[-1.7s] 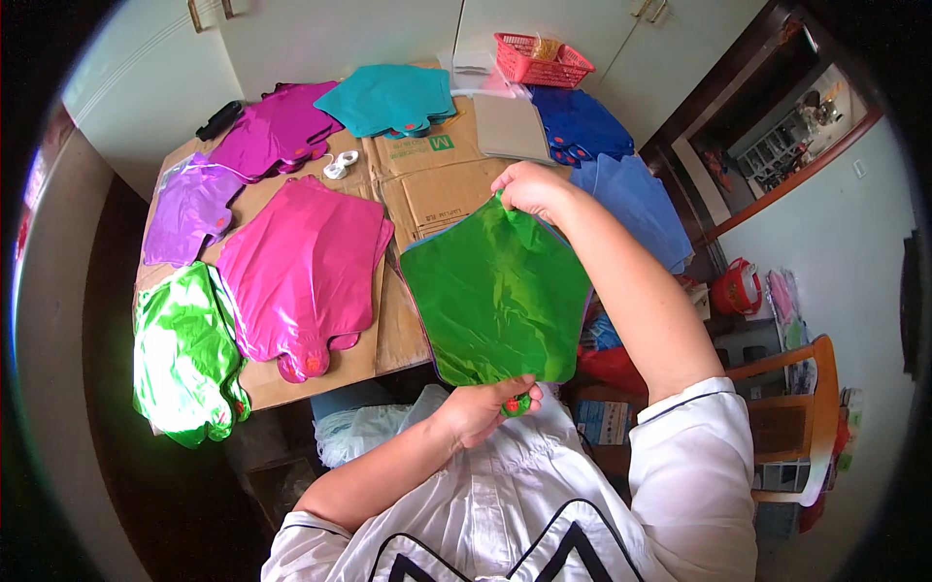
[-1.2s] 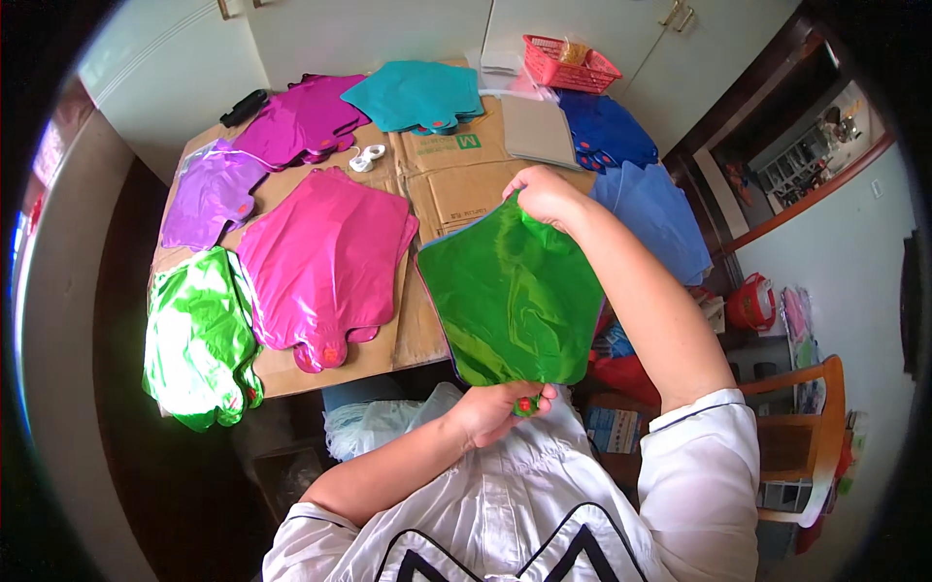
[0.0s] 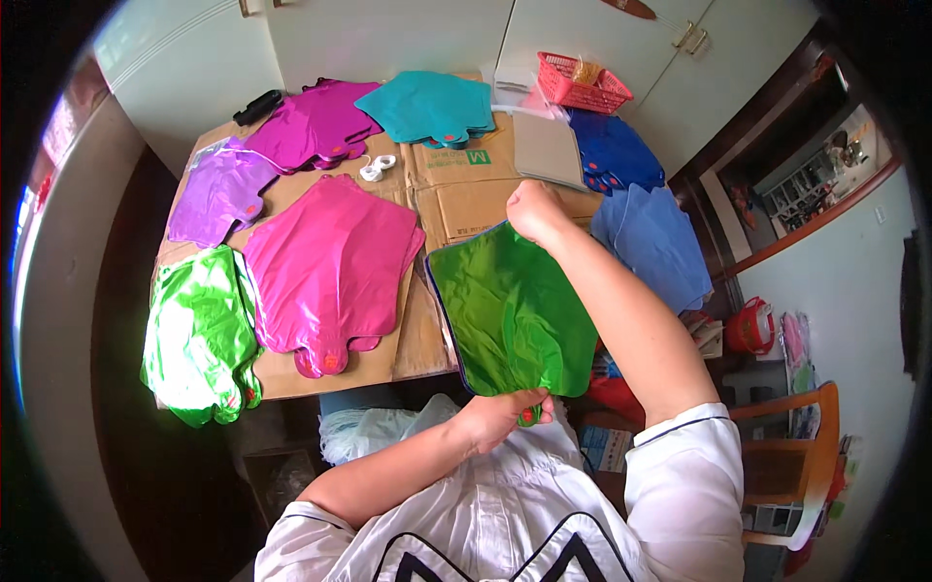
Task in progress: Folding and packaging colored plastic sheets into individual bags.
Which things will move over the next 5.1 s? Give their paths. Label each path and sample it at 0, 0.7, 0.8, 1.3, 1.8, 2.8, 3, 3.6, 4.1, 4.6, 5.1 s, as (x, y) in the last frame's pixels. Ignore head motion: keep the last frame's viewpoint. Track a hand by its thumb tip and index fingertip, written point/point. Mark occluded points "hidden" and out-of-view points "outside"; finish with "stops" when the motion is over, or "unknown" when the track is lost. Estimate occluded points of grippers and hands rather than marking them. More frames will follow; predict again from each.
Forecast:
stack of green and pink foil balloon sheets: (513, 313) (515, 306) (515, 309) (508, 307) (507, 306) (504, 309) (508, 305) (512, 302) (512, 296) (510, 291) (518, 300)
left hand: (541, 388)/(549, 405) (536, 386)/(543, 397) (534, 388)/(542, 398) (531, 389)/(543, 389) (537, 383)/(547, 392) (535, 385)/(541, 399) (536, 384)/(541, 398) (530, 374)/(537, 383) (532, 368)/(536, 380) (531, 370)/(535, 380) (540, 374)/(546, 391)
right hand: (513, 207)/(521, 205) (527, 218)/(514, 207) (526, 219)/(511, 209) (518, 220)/(507, 211) (519, 218)/(506, 212) (496, 209)/(500, 209) (516, 209)/(504, 209) (529, 212)/(504, 207) (526, 201)/(522, 196) (561, 259)/(557, 254) (523, 218)/(507, 177)

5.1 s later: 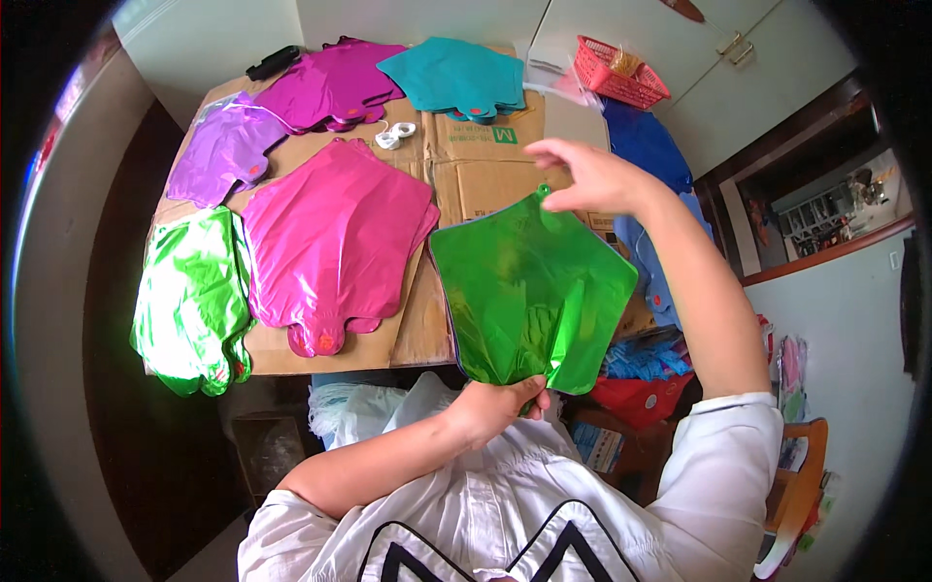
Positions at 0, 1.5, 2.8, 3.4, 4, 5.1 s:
stack of green and pink foil balloon sheets: (532, 294) (528, 290) (548, 292) (538, 289) (545, 288) (524, 266)
left hand: (544, 375)/(548, 393) (531, 346)/(537, 364) (532, 354)/(540, 361) (498, 272)/(506, 241) (496, 332)/(515, 233) (505, 313)/(515, 212)
right hand: (546, 207)/(534, 161) (486, 233)/(479, 229) (540, 253)/(548, 249) (534, 257)/(539, 253) (583, 326)/(566, 340) (499, 295)/(535, 244)

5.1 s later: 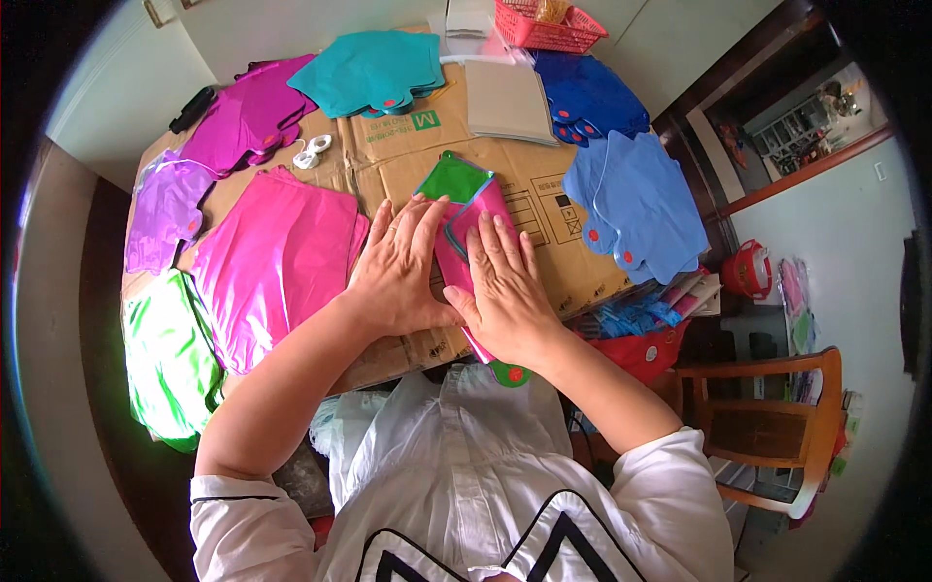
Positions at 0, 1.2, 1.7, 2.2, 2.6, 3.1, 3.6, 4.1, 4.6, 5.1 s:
stack of green and pink foil balloon sheets: (469, 255) (478, 261) (482, 271) (478, 263) (479, 304) (494, 421) (470, 364) (472, 378) (468, 426) (490, 333)
left hand: (461, 307)/(445, 201) (468, 338)/(467, 236) (469, 336)/(464, 233) (475, 302)/(474, 260) (468, 315)/(478, 309) (432, 407)/(478, 338) (449, 350)/(458, 339) (460, 361)/(450, 380) (427, 377)/(450, 381) (436, 366)/(461, 349)
right hand: (448, 291)/(477, 228) (499, 405)/(498, 326) (488, 225)/(494, 237) (492, 272)/(495, 286) (514, 321)/(495, 318) (545, 356)/(535, 382) (517, 360)/(501, 328) (508, 366)/(498, 374) (531, 408)/(494, 379) (506, 360)/(495, 364)

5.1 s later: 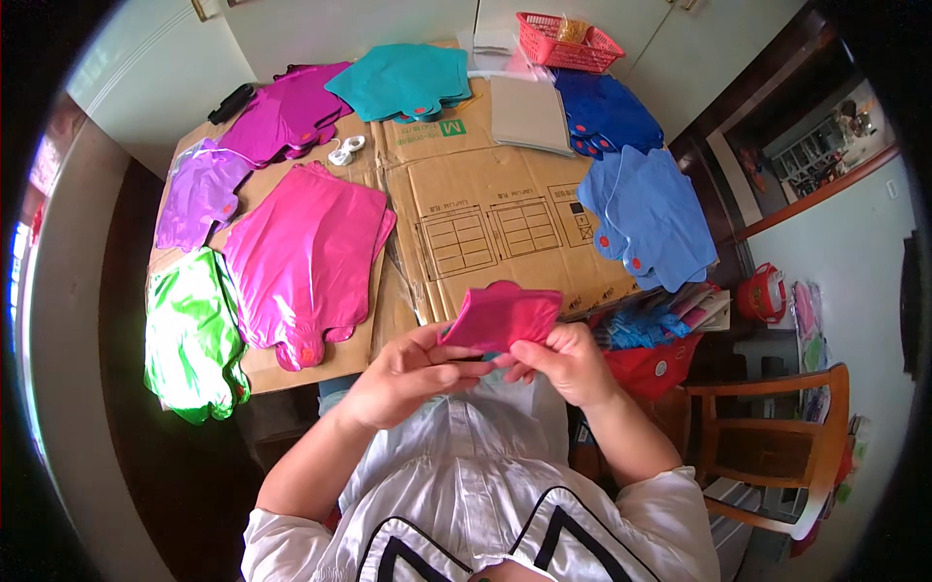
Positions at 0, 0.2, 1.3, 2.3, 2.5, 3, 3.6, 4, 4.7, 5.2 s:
stack of green and pink foil balloon sheets: (502, 320) (487, 323) (645, 222) (634, 234) (634, 235) (672, 215) (491, 326) (483, 326) (474, 329) (494, 330)
cardboard backing card with blue barcode flap: (529, 113) (529, 113) (529, 113) (530, 109) (531, 109) (543, 128) (476, 301) (481, 296) (486, 287) (486, 304)
left hand: (450, 345)/(475, 333) (450, 338)/(464, 337) (488, 155)/(501, 139) (493, 138)/(493, 137) (497, 132)/(495, 131) (489, 190)/(482, 182) (462, 391)/(455, 364) (472, 352)/(477, 348) (475, 350)/(487, 343) (476, 348)/(487, 344)
right hand: (516, 349)/(506, 353) (513, 353)/(498, 355) (658, 239)/(656, 233) (647, 248)/(643, 237) (645, 248)/(641, 239) (685, 228)/(674, 219) (515, 334)/(507, 329) (502, 348)/(502, 338) (478, 373)/(440, 306) (478, 310)/(469, 296)

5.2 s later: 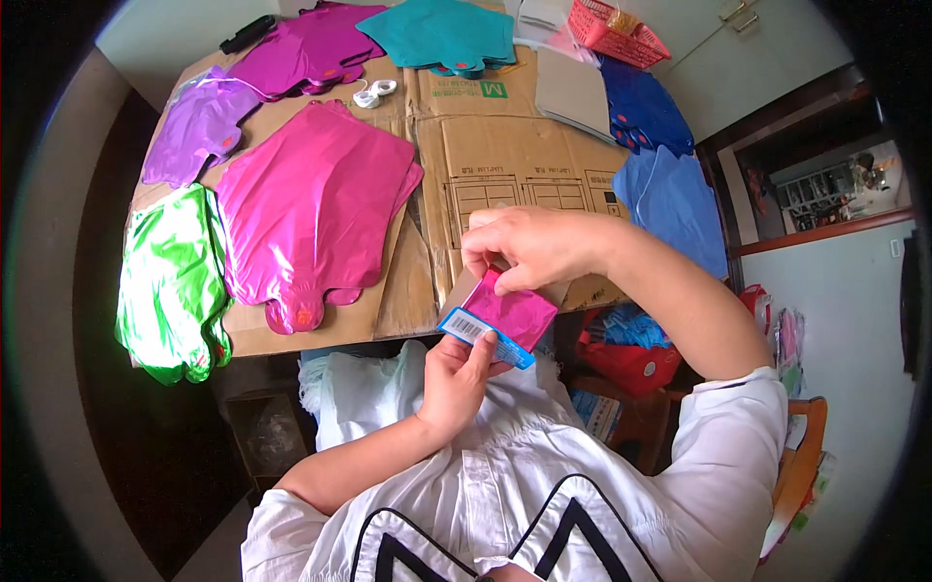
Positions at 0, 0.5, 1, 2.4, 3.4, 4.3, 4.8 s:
stack of green and pink foil balloon sheets: (513, 313) (513, 312) hidden (489, 307) (464, 305) (442, 334) (465, 413)
cardboard backing card with blue barcode flap: (510, 284) (517, 280) (516, 260) (520, 256) (488, 261) (455, 296) (495, 408)
clear plastic bag: hidden hidden hidden (576, 11) (550, 32) (515, 233) (488, 217)
left hand: (488, 328)/(499, 325) (490, 330)/(503, 328) (485, 326)/(506, 329) (491, 334)/(507, 330) (440, 331)/(450, 329) (432, 370)/(454, 370) (473, 415)/(479, 395)
right hand: (501, 289)/(493, 273) (502, 278)/(495, 251) (497, 360)/(454, 287) (508, 313)/(462, 278) (562, 35)/(564, 37) (541, 272)/(544, 281) (495, 409)/(497, 389)

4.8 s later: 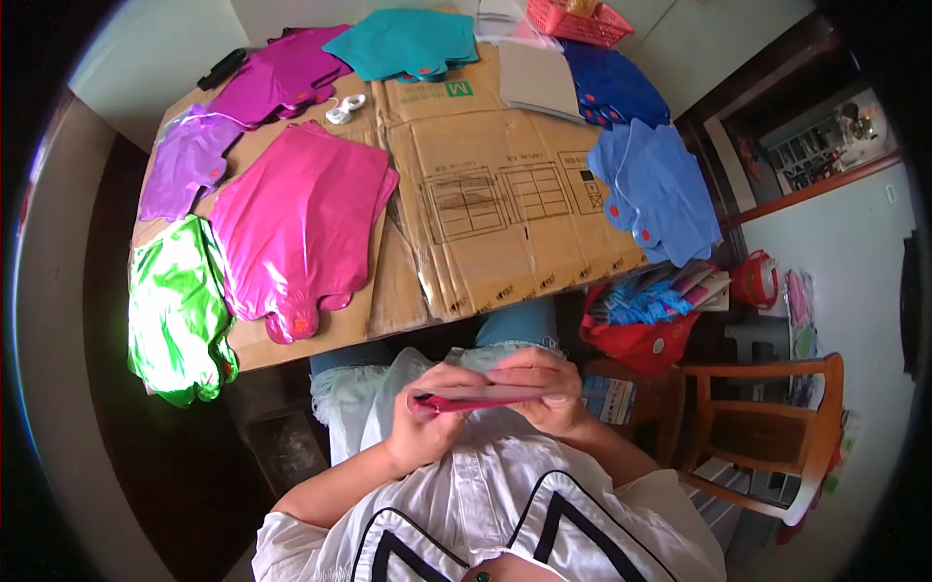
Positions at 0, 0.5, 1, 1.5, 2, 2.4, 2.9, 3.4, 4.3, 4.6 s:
stack of green and pink foil balloon sheets: (466, 403) (449, 386) (434, 369) (439, 356) (452, 413) (449, 404) (444, 343) (472, 342) (525, 346) (527, 335)
cardboard backing card with blue barcode flap: (492, 394) (520, 428) (438, 323) (438, 312) (468, 339) (449, 344) (448, 307) (473, 306) (498, 332) (504, 317)
small white ribbon roll: (352, 102) (352, 102) (352, 102) (368, 73) (458, 382) hidden hidden hidden hidden hidden
clear plastic bag: (473, 218) (473, 218) (473, 218) (473, 218) (473, 218) (473, 218) (473, 218) (473, 218) (475, 256) (483, 252)
left hand: (475, 405)/(478, 384) (464, 421)/(471, 400) (423, 388)/(424, 375) (424, 379)/(427, 366) (430, 413)/(436, 398) (444, 419)/(443, 404) (440, 362)/(436, 358) (464, 370)/(463, 362) (436, 244)/(428, 240) (436, 252)/(436, 239)
right hand: (495, 397)/(494, 376) (506, 414)/(495, 390) (504, 200)/(498, 187) (383, 76)/(383, 71) (486, 379)/(462, 371) (483, 406)/(463, 402) (454, 334)/(461, 309) (486, 365)/(480, 360) (547, 342)/(545, 348) (551, 334)/(545, 336)

